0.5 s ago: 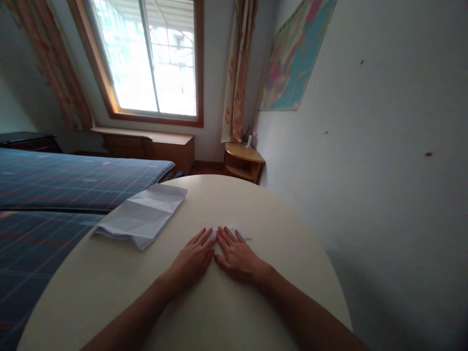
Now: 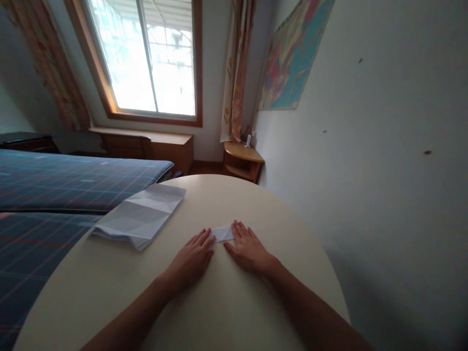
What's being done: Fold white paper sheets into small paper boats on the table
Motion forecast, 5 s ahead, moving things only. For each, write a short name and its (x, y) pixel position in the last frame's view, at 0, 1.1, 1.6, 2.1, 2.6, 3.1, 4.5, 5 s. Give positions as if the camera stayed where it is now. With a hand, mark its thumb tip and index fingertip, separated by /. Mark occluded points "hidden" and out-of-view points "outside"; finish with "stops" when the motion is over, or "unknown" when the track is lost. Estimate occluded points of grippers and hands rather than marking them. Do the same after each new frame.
left hand: (211, 251)/(215, 238) (210, 245)/(215, 244) (207, 244)/(212, 242) (206, 242)/(210, 243) (206, 240)/(210, 242) (206, 241)/(209, 242) (208, 244)/(213, 229) (206, 239)/(208, 238)
right hand: (223, 244)/(230, 226) (226, 243)/(222, 242) (226, 242)/(223, 245) (236, 238)/(229, 240) (238, 236)/(231, 238) (239, 234)/(233, 233) (230, 238)/(226, 226) (233, 237)/(230, 239)

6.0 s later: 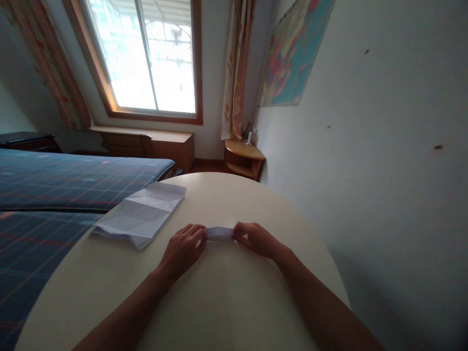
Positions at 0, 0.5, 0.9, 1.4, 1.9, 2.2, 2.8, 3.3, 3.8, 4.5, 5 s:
small folded white paper boat: (219, 233) (220, 234) (221, 237) (220, 242) (220, 244) (218, 231) (222, 235) (218, 236) (218, 239) (218, 250) (212, 244)
left hand: (204, 238)/(207, 238) (206, 237)/(205, 240) (206, 239)/(211, 235) (208, 242)/(215, 239) (209, 243)/(209, 244) (202, 234)/(203, 231) (216, 240)/(219, 236) (223, 245)/(215, 236) (213, 236)/(205, 231) (219, 241)/(217, 240) (212, 235)/(211, 235)
right hand: (235, 237)/(233, 236) (238, 237)/(232, 237) (232, 249)/(229, 238) (235, 239)/(224, 237) (238, 240)/(228, 245) (236, 225)/(232, 216) (217, 235)/(227, 213) (217, 237)/(223, 212) (222, 232)/(218, 215) (217, 238)/(212, 225) (217, 249)/(214, 228)

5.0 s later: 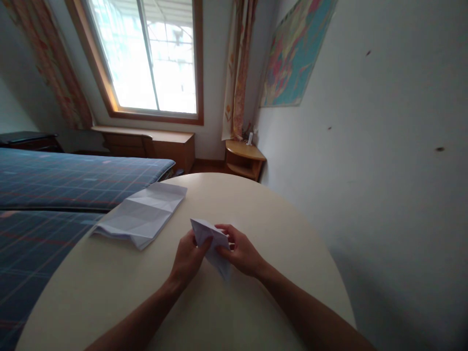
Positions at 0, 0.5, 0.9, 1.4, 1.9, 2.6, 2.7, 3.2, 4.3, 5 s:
small folded white paper boat: (213, 245) (218, 248) (208, 238) (218, 233) (216, 229) (252, 191) (254, 191) (267, 188) stops
left hand: (213, 235)/(211, 235) (217, 238)/(214, 239) (210, 232)/(192, 217) (195, 224)/(194, 218) (194, 224)/(195, 213) (199, 235)/(198, 221) (199, 236)/(199, 221) (201, 236)/(201, 223) (170, 226)/(170, 214) (161, 223)/(154, 218)
right hand: (217, 250)/(214, 228) (222, 247)/(217, 234) (216, 248)/(214, 236) (226, 251)/(226, 221) (234, 239)/(228, 230) (266, 201)/(264, 200) (268, 200)/(267, 199) (277, 195)/(277, 195) (242, 223)/(241, 207) (239, 230)/(236, 215)

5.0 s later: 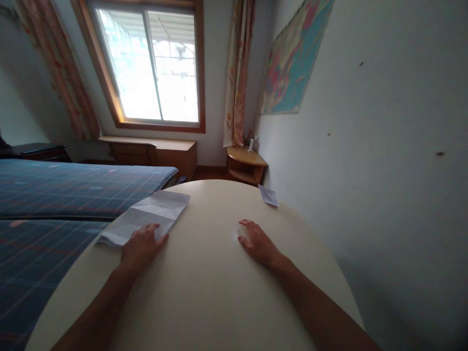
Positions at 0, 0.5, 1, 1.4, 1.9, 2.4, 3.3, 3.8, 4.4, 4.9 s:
creased white paper sheet: (146, 218) (146, 218) (161, 219) (238, 244) (233, 258) (230, 259) (228, 258) (232, 257) (229, 253) (228, 246)
left hand: (164, 232)/(158, 226) (161, 231)/(157, 234) (176, 223)/(178, 222) (225, 274)/(230, 279) (206, 261)/(211, 255) (216, 259)/(215, 237) (208, 245)/(206, 226) (220, 249)/(218, 231) (214, 242)/(212, 227) (218, 250)/(221, 234)
right hand: (242, 238)/(239, 223) (242, 238)/(238, 225) (241, 234)/(240, 221) (238, 231)/(237, 217) (221, 266)/(220, 241) (239, 238)/(244, 223) (232, 235)/(236, 221) (244, 228)/(250, 217) (243, 229)/(248, 218) (229, 237)/(229, 223)

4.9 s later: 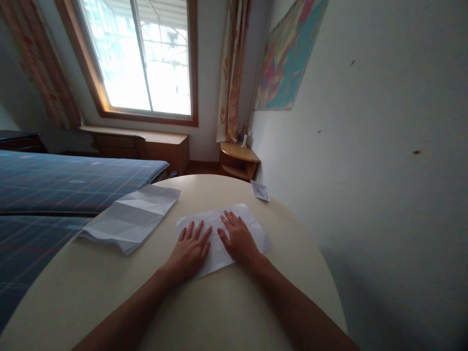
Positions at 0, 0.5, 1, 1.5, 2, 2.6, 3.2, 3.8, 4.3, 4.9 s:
creased white paper sheet: (219, 240) (219, 239) (217, 238) (234, 253) (225, 247) (221, 237) (216, 234) (214, 236) (207, 247) (212, 236)
left hand: (208, 244)/(211, 228) (205, 241)/(203, 225) (205, 241)/(203, 224) (217, 254)/(215, 233) (208, 244)/(201, 226) (211, 245)/(211, 224) (216, 252)/(210, 232) (215, 249)/(206, 225) (191, 220)/(185, 206) (185, 215)/(183, 216)
right hand: (219, 230)/(220, 217) (241, 221)/(248, 211) (221, 233)/(229, 218) (214, 238)/(214, 225) (225, 231)/(231, 217) (221, 236)/(223, 220) (220, 238)/(230, 221) (223, 239)/(221, 228) (224, 235)/(215, 232) (237, 214)/(237, 217)

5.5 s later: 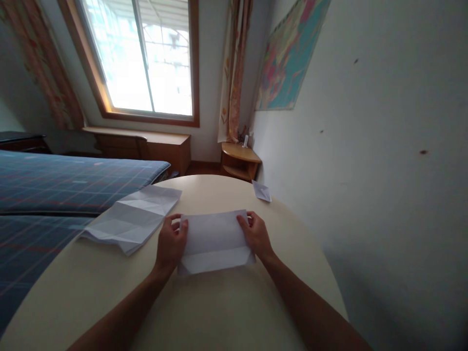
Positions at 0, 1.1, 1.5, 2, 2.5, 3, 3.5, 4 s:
creased white paper sheet: (214, 241) (215, 248) (214, 248) (219, 247) (212, 246) (215, 247) (200, 261) (207, 272)
left hand: (187, 218)/(181, 215) (206, 247)/(204, 230) (203, 249)/(211, 232) (206, 245)/(207, 230) (199, 240)/(199, 226) (208, 248)/(210, 233) (210, 252)/(208, 231) (214, 275)/(227, 250)
right hand: (238, 215)/(239, 217) (214, 247)/(214, 229) (215, 247)/(215, 230) (228, 233)/(236, 218) (219, 245)/(224, 226) (217, 251)/(222, 231) (213, 262)/(209, 257) (225, 246)/(216, 234)

